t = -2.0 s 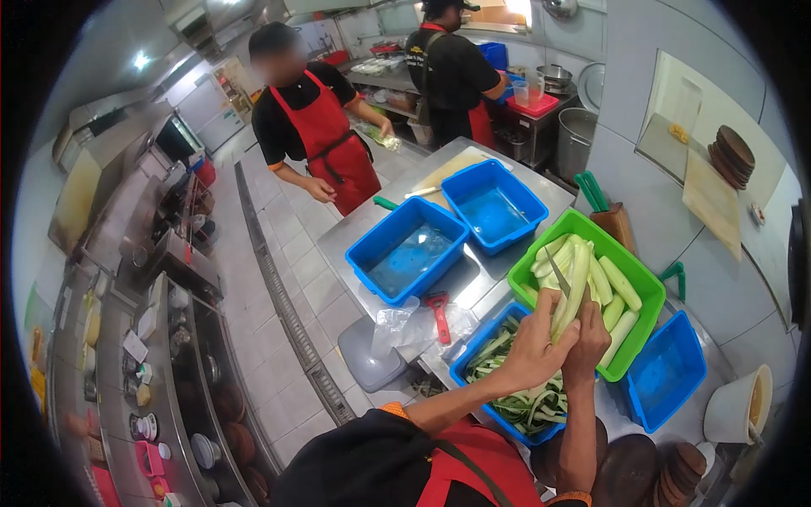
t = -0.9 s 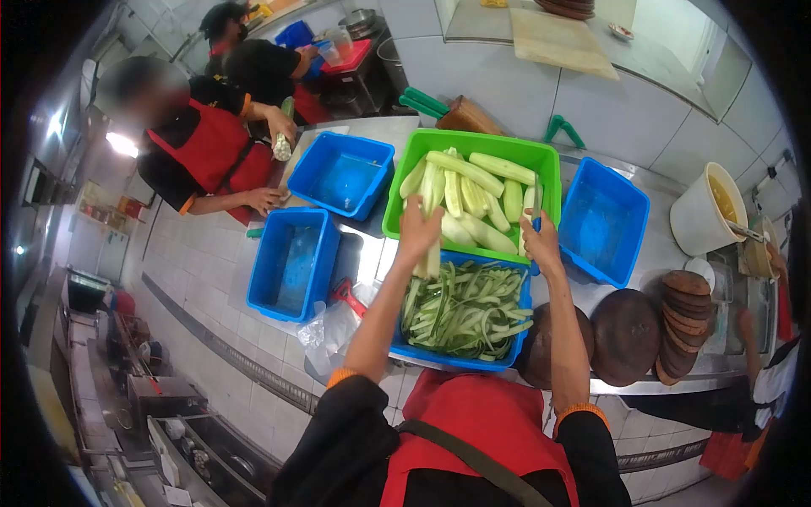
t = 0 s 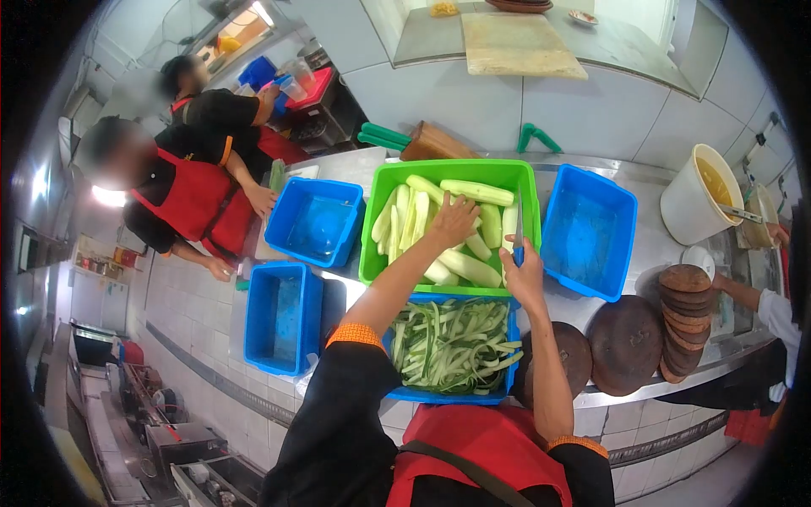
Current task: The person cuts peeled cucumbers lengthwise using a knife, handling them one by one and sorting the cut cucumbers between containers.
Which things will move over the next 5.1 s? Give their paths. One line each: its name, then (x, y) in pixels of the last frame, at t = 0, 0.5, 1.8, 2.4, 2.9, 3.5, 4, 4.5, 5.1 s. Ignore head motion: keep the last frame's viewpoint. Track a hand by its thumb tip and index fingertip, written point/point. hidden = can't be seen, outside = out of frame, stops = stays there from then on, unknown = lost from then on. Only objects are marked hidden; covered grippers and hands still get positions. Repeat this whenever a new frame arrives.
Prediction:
blue-handled knife: (518, 236) (520, 235) hidden hidden hidden (402, 309) (493, 234) (535, 249) (537, 249)
long peeled cucumber half: (442, 198) (454, 201) (388, 289) (417, 333) (414, 333) (407, 293) (479, 330) (402, 219) hidden
left hand: (473, 234)/(474, 209) (470, 184)/(460, 170) (296, 247)/(329, 223) (321, 294)/(366, 268) (335, 316)/(384, 282) (427, 334)/(397, 301) (485, 366)/(463, 337) (416, 233)/(391, 217) (477, 210)/(481, 187)
right hand: (504, 251)/(510, 241) (506, 248)/(511, 240) (431, 364)/(425, 336) (419, 367)/(418, 333) (421, 347)/(419, 325) (426, 310)/(421, 284) (479, 241)/(484, 218) (518, 256)/(524, 249) (520, 256)/(527, 252)

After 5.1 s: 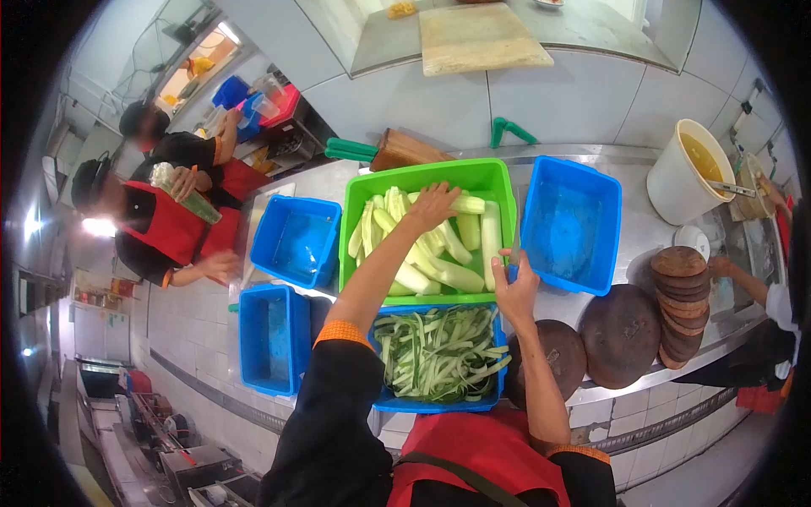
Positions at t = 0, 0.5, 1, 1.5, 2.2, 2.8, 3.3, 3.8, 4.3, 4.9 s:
blue-handled knife: (514, 251) (493, 264) (367, 362) hidden hidden hidden (373, 306) (435, 249) (408, 333) hidden
peeled cucumber with brown spot: (450, 202) (349, 251) (299, 340) (324, 370) (347, 392) (378, 400) (395, 366) (414, 369) (348, 297) (345, 362)
left hand: (453, 214)/(455, 189) (323, 231)/(357, 208) (264, 316)/(295, 282) (290, 339)/(328, 308) (281, 337)/(311, 300) (319, 349)/(353, 316) (421, 352)/(392, 324) (431, 355)/(414, 323) (319, 274)/(356, 261) (307, 333)/(349, 305)
right hand: (497, 260)/(504, 255) (485, 280)/(474, 280) (388, 393)/(380, 375) (395, 394)/(389, 376) (398, 393)/(382, 377) (397, 383)/(392, 348) (413, 342)/(411, 313) (444, 274)/(448, 260) (417, 360)/(416, 344) (406, 379)/(395, 355)

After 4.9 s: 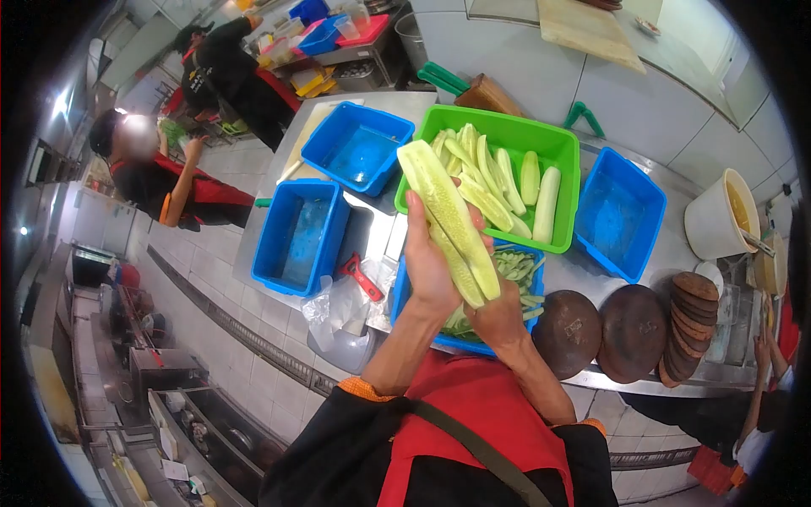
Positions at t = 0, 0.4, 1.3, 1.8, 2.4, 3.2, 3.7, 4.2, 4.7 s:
blue-handled knife: hidden hidden (493, 188) (571, 208) (578, 205) (578, 209) (500, 251) hidden hidden
peeled cucumber with brown spot: (449, 223) (462, 245) (502, 244) (484, 167) hidden hidden hidden hidden hidden
peeled cucumber half: (485, 203) (485, 203) (485, 203) (485, 203) (554, 204) (521, 229) (502, 173) (468, 201) (482, 241)
left hand: (404, 192)/(457, 179) (403, 170)/(435, 155) (519, 269)/(510, 251) (512, 175)/(503, 149) (484, 209)/(494, 197) (508, 213)/(502, 202) (435, 130)/(478, 133) (414, 164)/(458, 149) (422, 156)/(456, 145)
right hand: (462, 288)/(466, 255) (460, 283)/(471, 246) (517, 226)/(523, 201) (567, 205)/(565, 205) (570, 206)/(570, 205) (572, 205)/(573, 206) (500, 283)/(501, 259) (482, 287)/(483, 263) (471, 288)/(479, 257)

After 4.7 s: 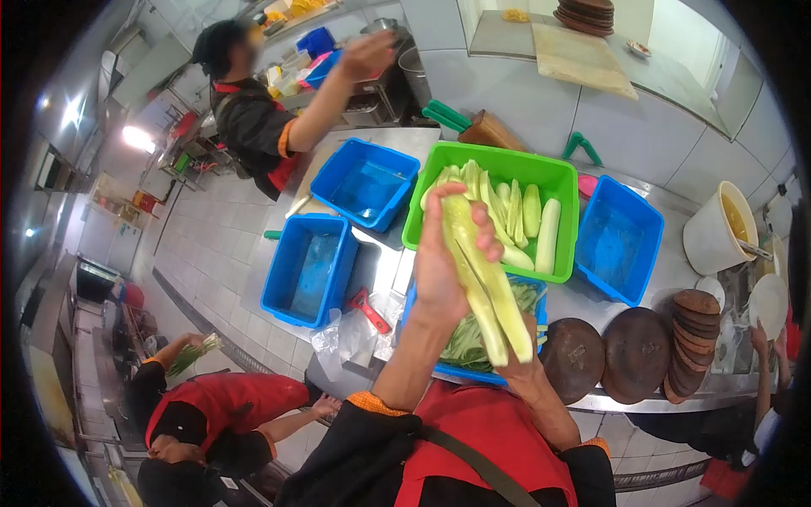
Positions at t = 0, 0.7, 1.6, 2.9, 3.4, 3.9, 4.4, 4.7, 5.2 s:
blue-handled knife: hidden hidden hidden (584, 218) (592, 224) (464, 254) (419, 284) hidden hidden
peeled cucumber half: (485, 279) (482, 282) (497, 263) hidden hidden hidden hidden hidden hidden
short peeled cucumber: (532, 210) (532, 210) (532, 210) (536, 214) (534, 190) (396, 220) (380, 251) (410, 268) (449, 293)
left hand: (430, 198)/(461, 187) (463, 247)/(476, 238) (504, 278)/(489, 260) (539, 203)/(530, 182) (544, 180)/(527, 166) (344, 198)/(371, 181) (327, 224)/(346, 199) (344, 221)/(379, 192) (394, 234)/(422, 218)
right hand: (476, 320)/(484, 290) (493, 281)/(500, 249) (572, 218)/(575, 208) (562, 238)/(566, 236) (576, 236)/(570, 236) (463, 291)/(457, 273) (429, 327)/(427, 301) (437, 333)/(432, 303) (435, 321)/(443, 281)

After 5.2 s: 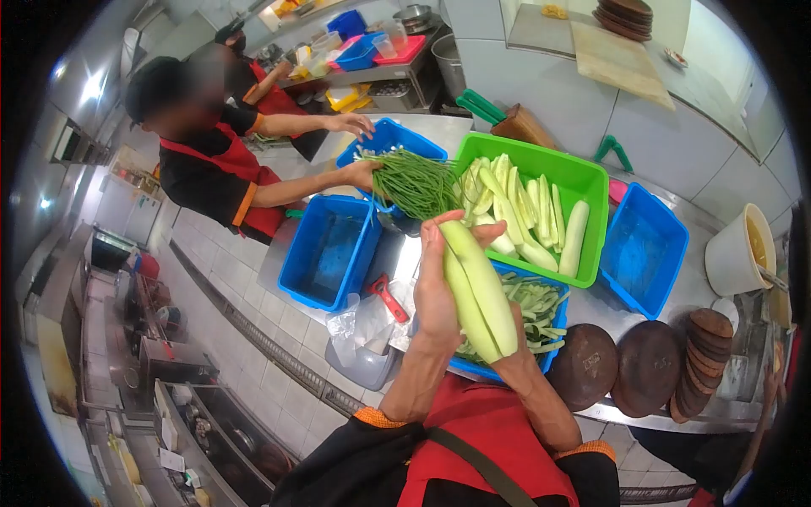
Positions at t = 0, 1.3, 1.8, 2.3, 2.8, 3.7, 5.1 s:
blue-handled knife: hidden hidden (531, 278) hidden hidden (603, 240) (617, 238)
short peeled cucumber: (476, 290) (537, 291) (491, 222) (516, 257) (529, 289) (548, 226) hidden
left hand: (427, 225)/(456, 210) (564, 300)/(544, 273) (465, 197)/(500, 198) (483, 227)/(525, 221) (494, 219)/(528, 209) (563, 242)/(538, 213) (563, 224)/(559, 200)
right hand: (459, 317)/(470, 277) (588, 235)/(594, 212) (529, 299)/(535, 278) (514, 311)/(522, 279) (512, 307)/(529, 273) (600, 244)/(599, 235) (605, 247)/(604, 242)

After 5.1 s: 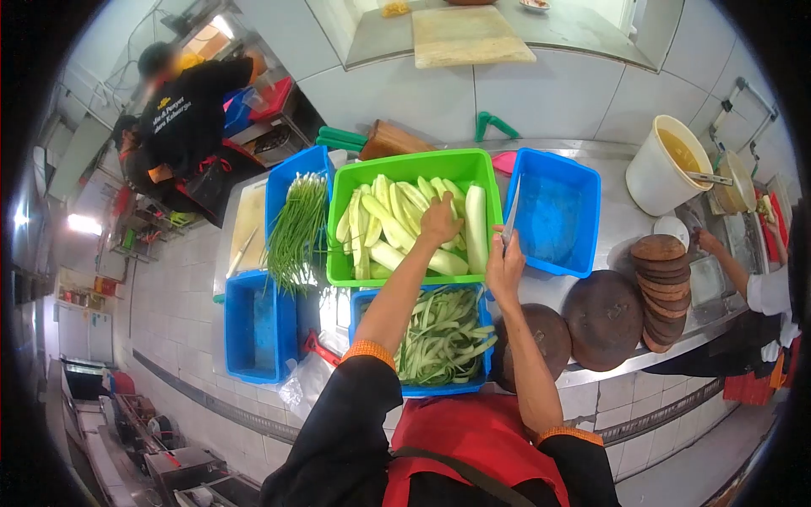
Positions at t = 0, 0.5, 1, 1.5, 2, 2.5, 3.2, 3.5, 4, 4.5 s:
blue-handled knife: (511, 218) (512, 219) (513, 217) (380, 286) (391, 288) (403, 290) (478, 177) (499, 215) (505, 205) (513, 220)
short peeled cucumber half: (454, 196) (450, 198) (423, 169) (308, 268) (289, 374) (407, 419) (498, 268) (446, 196) hidden hidden
left hand: (457, 220)/(447, 198) (453, 225)/(462, 190) (433, 188)/(424, 161) (295, 225)/(329, 199) (285, 279)/(327, 248) (368, 289)/(409, 268) (497, 284)/(480, 262) (460, 196)/(431, 180) (475, 215)/(458, 197) (460, 188)/(456, 189)
right hand: (499, 233)/(499, 227) (498, 234)/(497, 228) (501, 233)/(500, 228) (401, 321)/(395, 294) (392, 350)/(385, 324) (425, 341)/(431, 307) (493, 208)/(494, 189) (493, 219)/(489, 213) (504, 219)/(493, 215) (513, 235)/(504, 225)

